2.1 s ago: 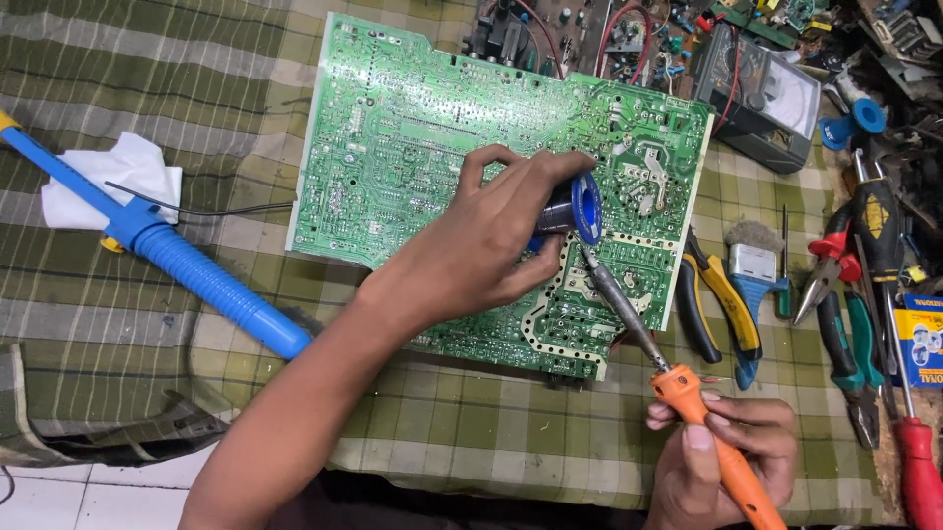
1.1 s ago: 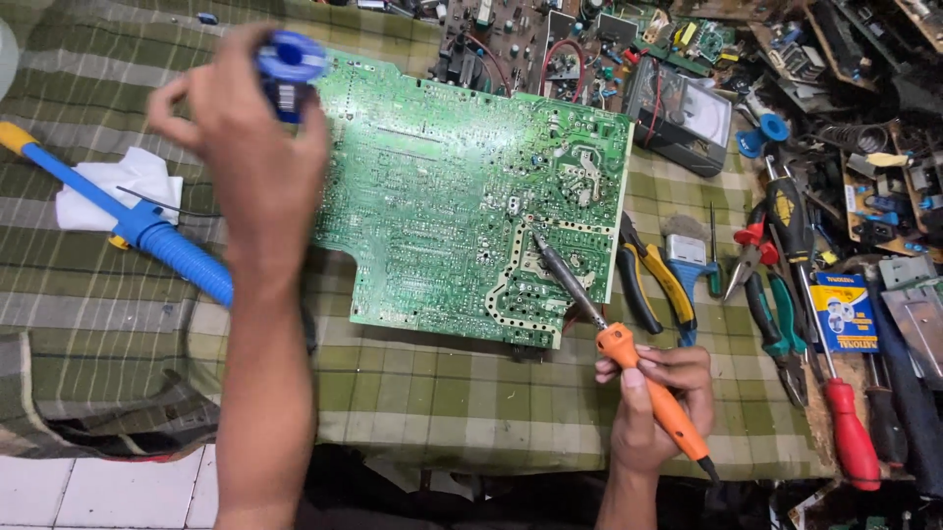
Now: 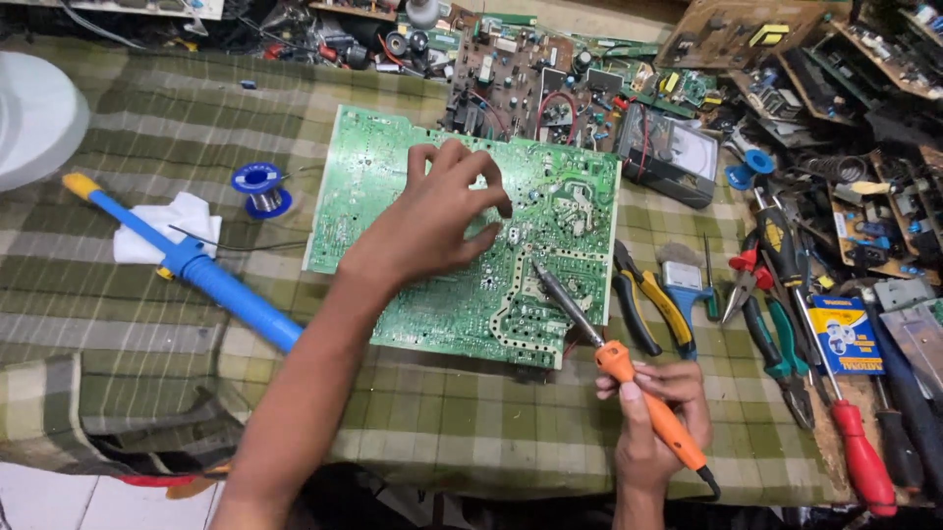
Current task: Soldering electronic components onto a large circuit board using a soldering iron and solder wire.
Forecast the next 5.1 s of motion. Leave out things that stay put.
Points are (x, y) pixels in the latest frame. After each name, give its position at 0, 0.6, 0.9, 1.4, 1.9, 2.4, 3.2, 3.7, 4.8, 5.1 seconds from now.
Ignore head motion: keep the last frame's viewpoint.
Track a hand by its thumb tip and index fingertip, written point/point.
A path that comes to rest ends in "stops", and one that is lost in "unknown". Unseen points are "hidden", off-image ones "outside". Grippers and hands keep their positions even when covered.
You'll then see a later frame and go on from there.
orange-handled soldering iron: (616, 361) (609, 353) (608, 352) (610, 353) (610, 354) (604, 351) (603, 354) stops
left hand: (501, 232)/(507, 216) (507, 249)/(504, 241) (509, 248)/(506, 240) (516, 242)/(502, 240) (510, 252)/(510, 239) stops
right hand: (632, 382)/(642, 387) (623, 374)/(639, 385) (622, 374)/(638, 386) (626, 376)/(642, 387) (626, 378)/(641, 387) (618, 375)/(635, 386) (616, 376)/(631, 385) (611, 379)/(629, 387) stops

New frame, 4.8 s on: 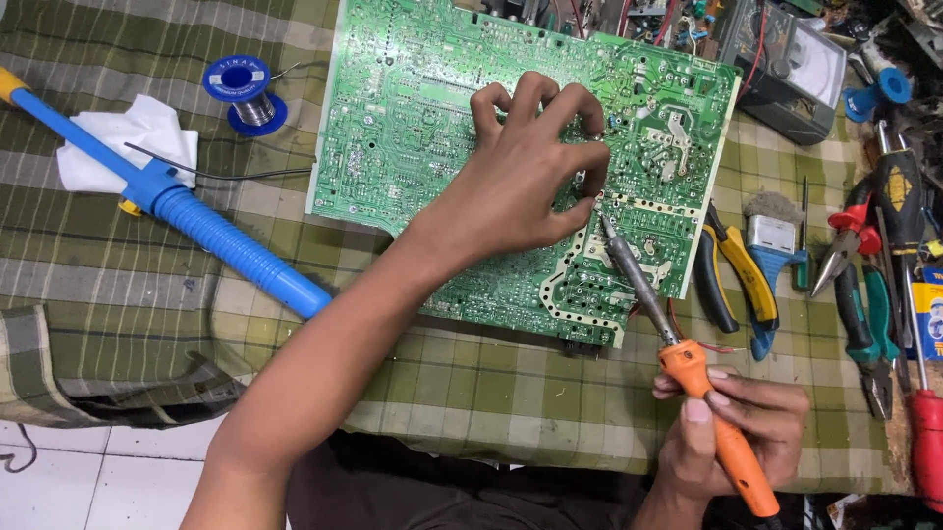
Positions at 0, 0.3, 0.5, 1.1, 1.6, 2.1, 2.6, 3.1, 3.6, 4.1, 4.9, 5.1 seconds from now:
orange-handled soldering iron: (685, 364) (687, 362) (682, 360) (684, 358) (690, 356) (689, 357) (691, 361) (688, 358) (686, 359) (685, 357) (710, 364) (712, 363)
left hand: (587, 213)/(591, 192) (588, 211)/(591, 193) (589, 210)/(591, 192) (594, 207)/(594, 193) (595, 206)/(585, 200) (584, 203)/(575, 208) (589, 203)/(571, 208) (589, 208)/(573, 209) (594, 210)/(573, 212) (591, 208)/(572, 210) (586, 202)/(581, 203) (585, 198)/(604, 189)
right hand: (700, 399)/(721, 407) (701, 400)/(725, 410) (698, 397)/(720, 407) (704, 393)/(718, 404) (709, 392)/(727, 401) (709, 393)/(727, 405) (709, 399)/(727, 411) (705, 396)/(724, 406) (704, 397)/(723, 408) (703, 393)/(722, 405) (729, 404)/(749, 415) (732, 403)/(750, 414)

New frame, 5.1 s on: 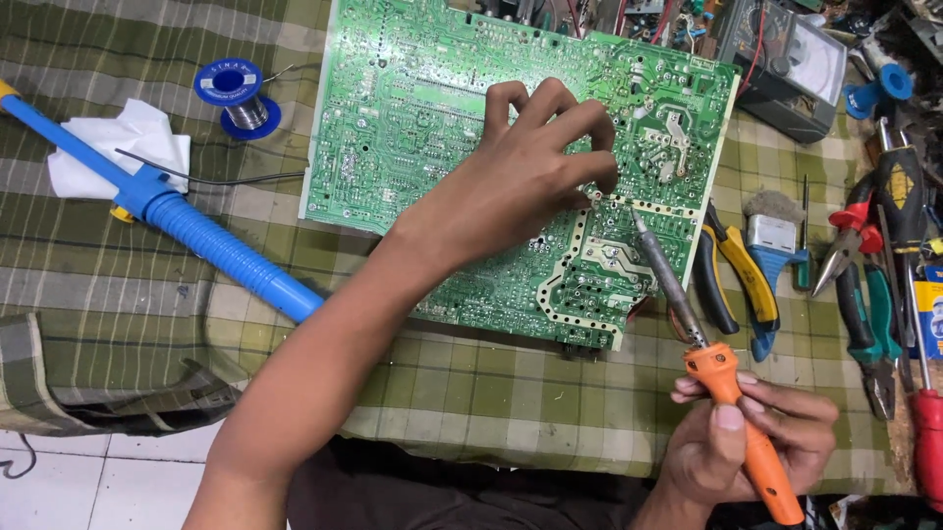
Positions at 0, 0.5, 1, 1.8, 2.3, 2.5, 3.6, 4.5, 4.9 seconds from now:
orange-handled soldering iron: (712, 367) (707, 367) (693, 365) (688, 361) (688, 360) (691, 360) (698, 363) (712, 367) (722, 367)
left hand: (583, 201)/(601, 191) (596, 205)/(628, 169) (593, 205)/(634, 158) (591, 209)/(629, 154) (592, 203)/(628, 149) (590, 203)/(628, 148) (590, 206)/(624, 150) (585, 205)/(609, 169) (597, 203)/(597, 186)
right hand: (732, 408)/(751, 419) (728, 408)/(750, 420) (712, 402)/(728, 412) (704, 400)/(726, 410) (704, 399)/(727, 409) (709, 401)/(727, 411) (718, 403)/(735, 411) (734, 409)/(755, 419) (750, 413)/(769, 423)

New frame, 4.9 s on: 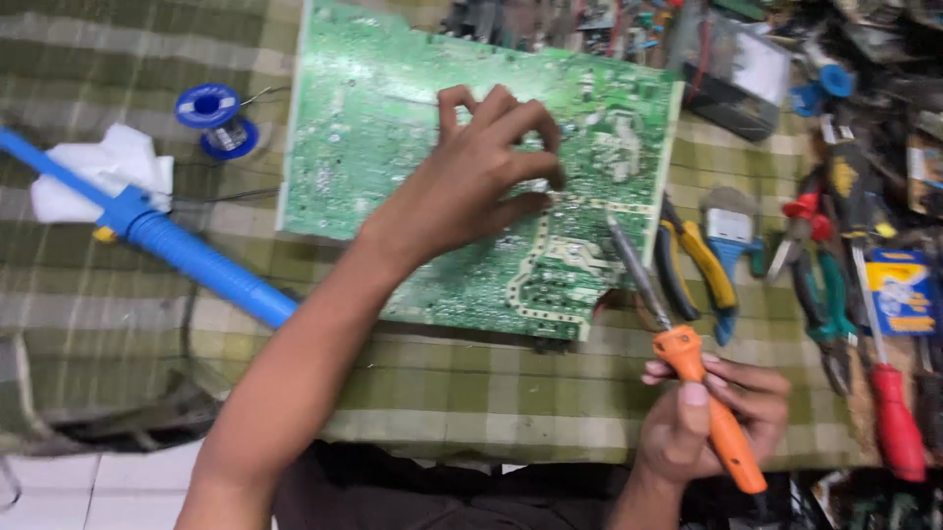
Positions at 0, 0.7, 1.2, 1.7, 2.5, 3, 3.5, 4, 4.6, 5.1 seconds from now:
orange-handled soldering iron: (679, 349) (893, 413) (924, 410) outside outside outside outside outside hidden hidden
large green circuit board: (479, 172) (479, 172) (479, 172) (479, 172) (479, 172) (479, 172) (477, 186) (492, 199) (498, 186) (475, 161)
small green-handled screwdriver: (760, 243) (760, 243) (760, 243) (760, 243) (760, 243) (760, 243) (760, 243) (758, 239) (710, 223) (660, 207)
left hand: (550, 203)/(548, 187) (592, 207)/(599, 189) (599, 229)/(594, 213) (572, 201)/(568, 175) (545, 193)/(542, 168) (455, 105)/(435, 64) (428, 74)/(339, 25) (460, 79)/(347, 40) (528, 134)/(501, 52) (541, 191)/(537, 94)
right hand: (700, 387)/(719, 396) (933, 472)/(930, 462) outside outside (845, 138)/(859, 119) (707, 199)/(705, 185) (845, 230)/(847, 226) (781, 222)/(788, 230) (782, 156)/(774, 151) (589, 211)/(636, 206)

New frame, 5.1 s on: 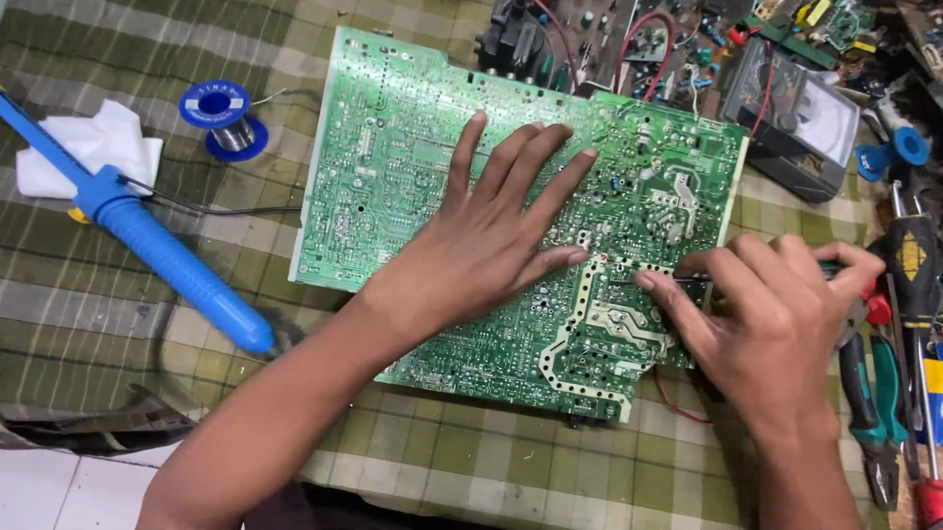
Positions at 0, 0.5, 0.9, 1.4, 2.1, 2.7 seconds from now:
small green-handled screwdriver: (715, 274) (713, 281) (710, 281) (708, 290) (706, 293) (703, 297)
left hand: (587, 260)/(592, 151) (585, 302)/(590, 160) stops
right hand: (636, 278)/(692, 278) (633, 274)/(690, 283) (636, 275)/(693, 284) (626, 283)/(697, 302) stops

